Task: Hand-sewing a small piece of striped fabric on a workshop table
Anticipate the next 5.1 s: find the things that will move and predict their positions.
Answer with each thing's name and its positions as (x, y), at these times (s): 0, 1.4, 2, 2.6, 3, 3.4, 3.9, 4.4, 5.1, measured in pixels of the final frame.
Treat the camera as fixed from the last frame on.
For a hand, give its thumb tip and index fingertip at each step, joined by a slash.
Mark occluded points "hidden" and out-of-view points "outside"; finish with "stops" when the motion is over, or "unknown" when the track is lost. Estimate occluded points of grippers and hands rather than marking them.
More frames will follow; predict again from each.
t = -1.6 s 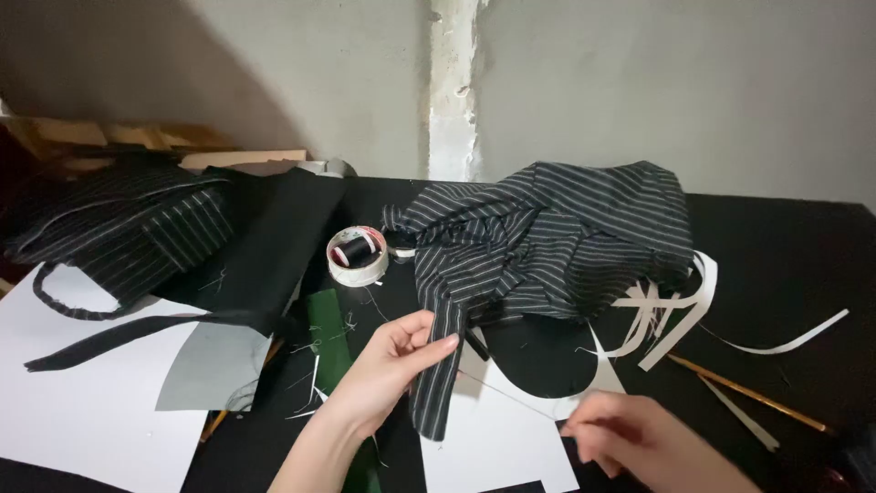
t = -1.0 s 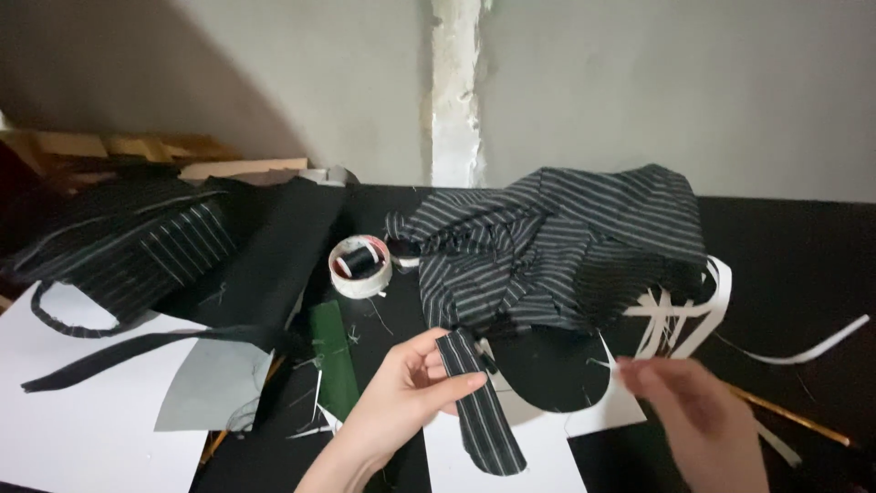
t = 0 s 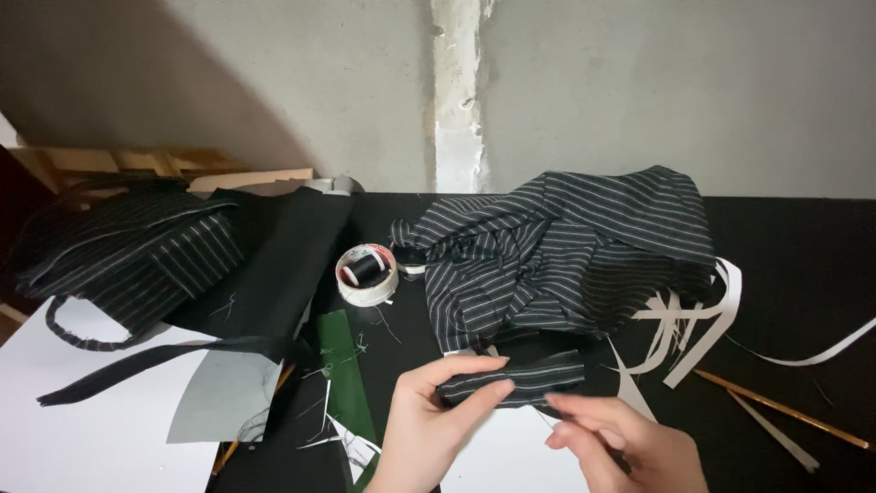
small black pinstriped fabric loop: (515, 379) (522, 410) (523, 415) (531, 411) (541, 402) (544, 406) (539, 402) (525, 391) (535, 399)
sewing needle with black thread: (546, 418) (540, 414) (543, 412) (538, 412) (535, 412) (535, 418) (537, 411) (525, 401) (531, 410)
left hand: (509, 387)/(510, 363) (537, 416)/(527, 389) (540, 413)/(533, 408) (532, 412)/(525, 415) (526, 416)/(526, 416) (530, 421)/(530, 419) (526, 408)/(525, 411) (514, 399)/(515, 403) (521, 413)/(523, 411)
right hand: (557, 426)/(547, 402) (553, 426)/(562, 448) (556, 428)/(561, 453) (549, 426)/(548, 447) (544, 422)/(543, 443) (544, 421)/(551, 456) (530, 434)/(542, 445) (537, 420)/(524, 413) (547, 419)/(538, 431)

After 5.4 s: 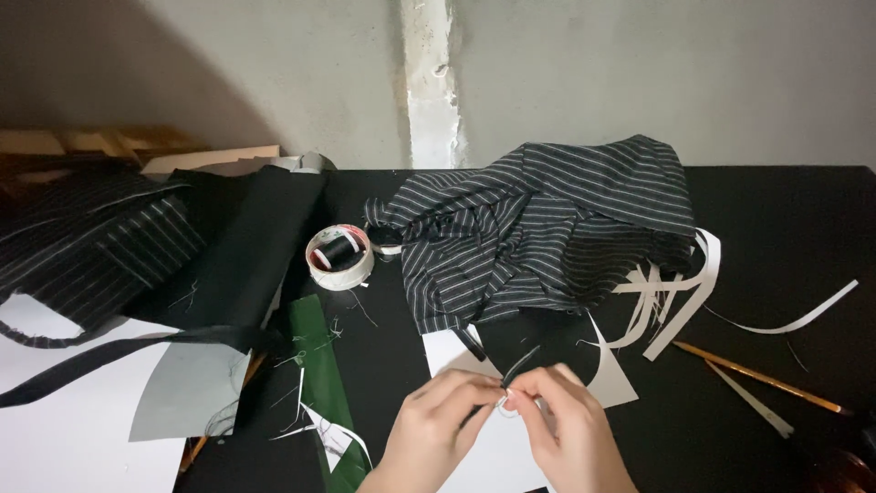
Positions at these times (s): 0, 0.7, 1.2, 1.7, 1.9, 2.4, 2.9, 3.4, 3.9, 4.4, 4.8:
small black pinstriped fabric loop: (508, 378) (511, 392) (504, 393) (509, 424) (503, 427) (505, 440) (504, 452) (495, 422) stops
sewing needle with black thread: (505, 393) (521, 401) (516, 406) (515, 370) (514, 354) (598, 298) hidden hidden hidden hidden hidden
left hand: (500, 403)/(498, 397) (502, 430)/(509, 424) (500, 435)/(511, 428) (506, 433)/(507, 437) (504, 434)/(496, 430) (502, 440)/(494, 425) (499, 462)/(497, 376) (504, 443)/(504, 406) (496, 417)/(500, 406) (498, 419)/(501, 416) (504, 423)/(503, 417)
right hand: (517, 393)/(513, 413) (520, 407)/(524, 438) (518, 422)/(525, 416) (514, 414)/(510, 424) (524, 357)/(497, 358) (601, 307)/(594, 328) (529, 457)/(499, 454) (512, 428)/(522, 439) (513, 435)/(518, 434) (516, 428)/(527, 436) (515, 427)/(528, 437)

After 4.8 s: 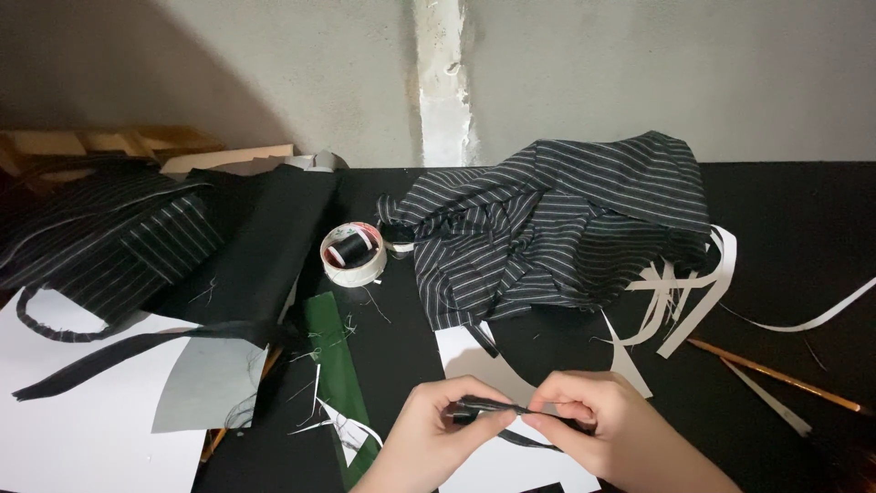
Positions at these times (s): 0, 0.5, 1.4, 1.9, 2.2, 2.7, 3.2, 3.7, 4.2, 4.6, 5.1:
small black pinstriped fabric loop: (511, 409) (508, 406) (495, 389) (494, 386) (498, 385) (499, 387) (500, 378) (506, 380) (503, 383) (516, 396) (527, 427)
sewing needle with black thread: hidden hidden (518, 387) (515, 387) (514, 389) (509, 390) hidden hidden hidden hidden (548, 341)
left hand: (516, 416)/(515, 410) (513, 409)/(512, 406) (491, 386)/(488, 388) (490, 385)/(487, 385) (489, 389)/(487, 388) (486, 399)/(493, 391) (488, 404)/(495, 406) (499, 411)/(499, 416) (488, 412)/(497, 418) (503, 420)/(515, 414) (516, 428)/(517, 418)
right hand: (527, 421)/(540, 430) (526, 416)/(539, 428) (531, 394)/(527, 416) (532, 401)/(531, 421) (531, 404)/(531, 423) (521, 399)/(522, 418) (512, 412)/(516, 425) (514, 398)/(532, 427) (509, 405)/(521, 387) (527, 412)/(513, 412) (614, 346)/(581, 340)

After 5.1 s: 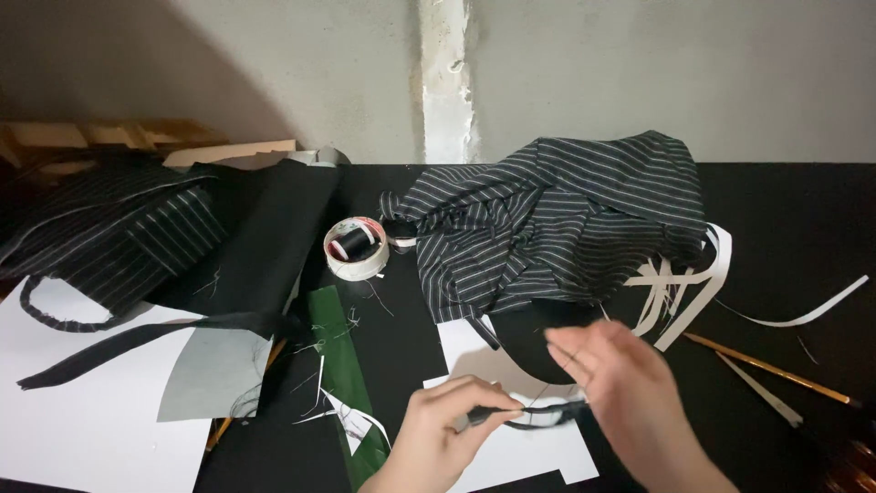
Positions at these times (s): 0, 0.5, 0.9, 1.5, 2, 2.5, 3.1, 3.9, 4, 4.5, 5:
small black pinstriped fabric loop: (526, 414) (530, 428) (520, 429) (498, 405) (501, 392) (498, 389) (499, 391) (507, 390) (505, 390) (508, 379) (508, 371)
sewing needle with black thread: (546, 333) (606, 315) (575, 339) (527, 375) (520, 387) (521, 390) (519, 391) (512, 390) (511, 390) (507, 390) hidden
left hand: (515, 415)/(516, 405) (518, 414)/(515, 410) (526, 438)/(524, 401) (513, 403)/(512, 390) (509, 394)/(504, 390) (502, 389)/(495, 382) (501, 388)/(498, 384) (499, 394)/(500, 393) (499, 396)/(500, 394) (495, 405)/(503, 390) (499, 414)/(512, 408)
right hand: (610, 338)/(578, 333) (629, 309)/(618, 318) (527, 448)/(505, 436) (536, 382)/(524, 384) (537, 395)/(545, 423) (536, 404)/(547, 426) (534, 410)/(541, 428) (527, 407)/(524, 413) (527, 406)/(526, 413) (512, 393)/(508, 408) (520, 385)/(527, 409)

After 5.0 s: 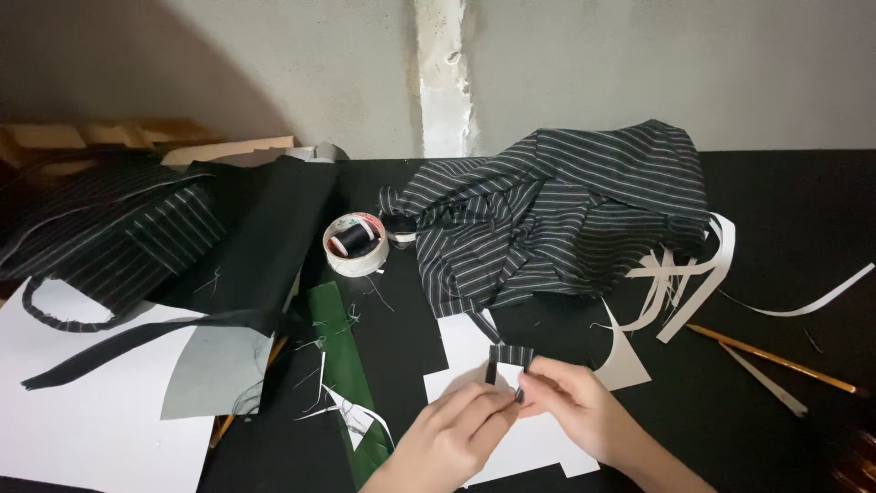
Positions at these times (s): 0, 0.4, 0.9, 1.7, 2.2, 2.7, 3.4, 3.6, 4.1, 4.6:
small black pinstriped fabric loop: (509, 366) (504, 368) (505, 369) (513, 408) (522, 414) (528, 420) (533, 415) (533, 419) (521, 404) (517, 397)
sewing needle with black thread: hidden hidden hidden hidden (607, 305) (570, 364) hidden hidden hidden hidden
left hand: (501, 409)/(514, 403) (500, 406)/(510, 403) (502, 395)/(507, 387) (528, 408)/(515, 399) (527, 414)/(516, 399) (527, 427)/(517, 385) (483, 372)/(530, 384) (527, 402)/(534, 393) (530, 407)/(520, 397) (524, 399)/(526, 403)
right hand: (522, 379)/(530, 403) (514, 379)/(548, 401) (528, 369)/(528, 342) (532, 375)/(509, 385) (620, 313)/(614, 320) (569, 376)/(556, 368) (541, 412)/(561, 425) (540, 408)/(559, 421) (540, 406)/(552, 422) (540, 402)/(547, 416)

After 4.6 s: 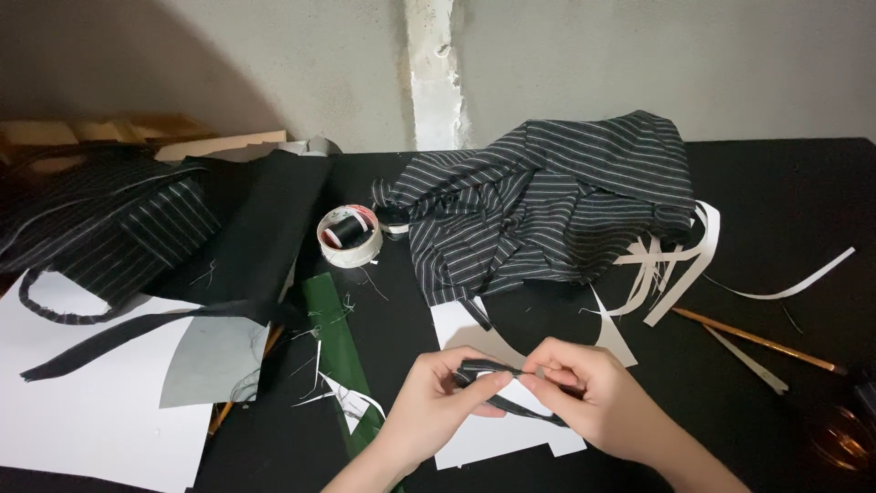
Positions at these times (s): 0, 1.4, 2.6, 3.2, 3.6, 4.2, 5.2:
small black pinstriped fabric loop: (504, 377) (485, 364) (494, 363) (495, 365) (498, 364) (502, 363) (504, 352)
left hand: (509, 377)/(512, 381) (492, 360)/(496, 356) (490, 362)/(492, 360) (492, 365)/(495, 363) (493, 368)/(495, 364) (483, 373)/(494, 362) (487, 369)/(503, 367)
right hand: (526, 382)/(533, 395) (527, 369)/(538, 388) (522, 378)/(524, 382) (523, 376)/(524, 380) (524, 384)/(527, 374) (522, 379)/(522, 397) (516, 365)/(522, 383)

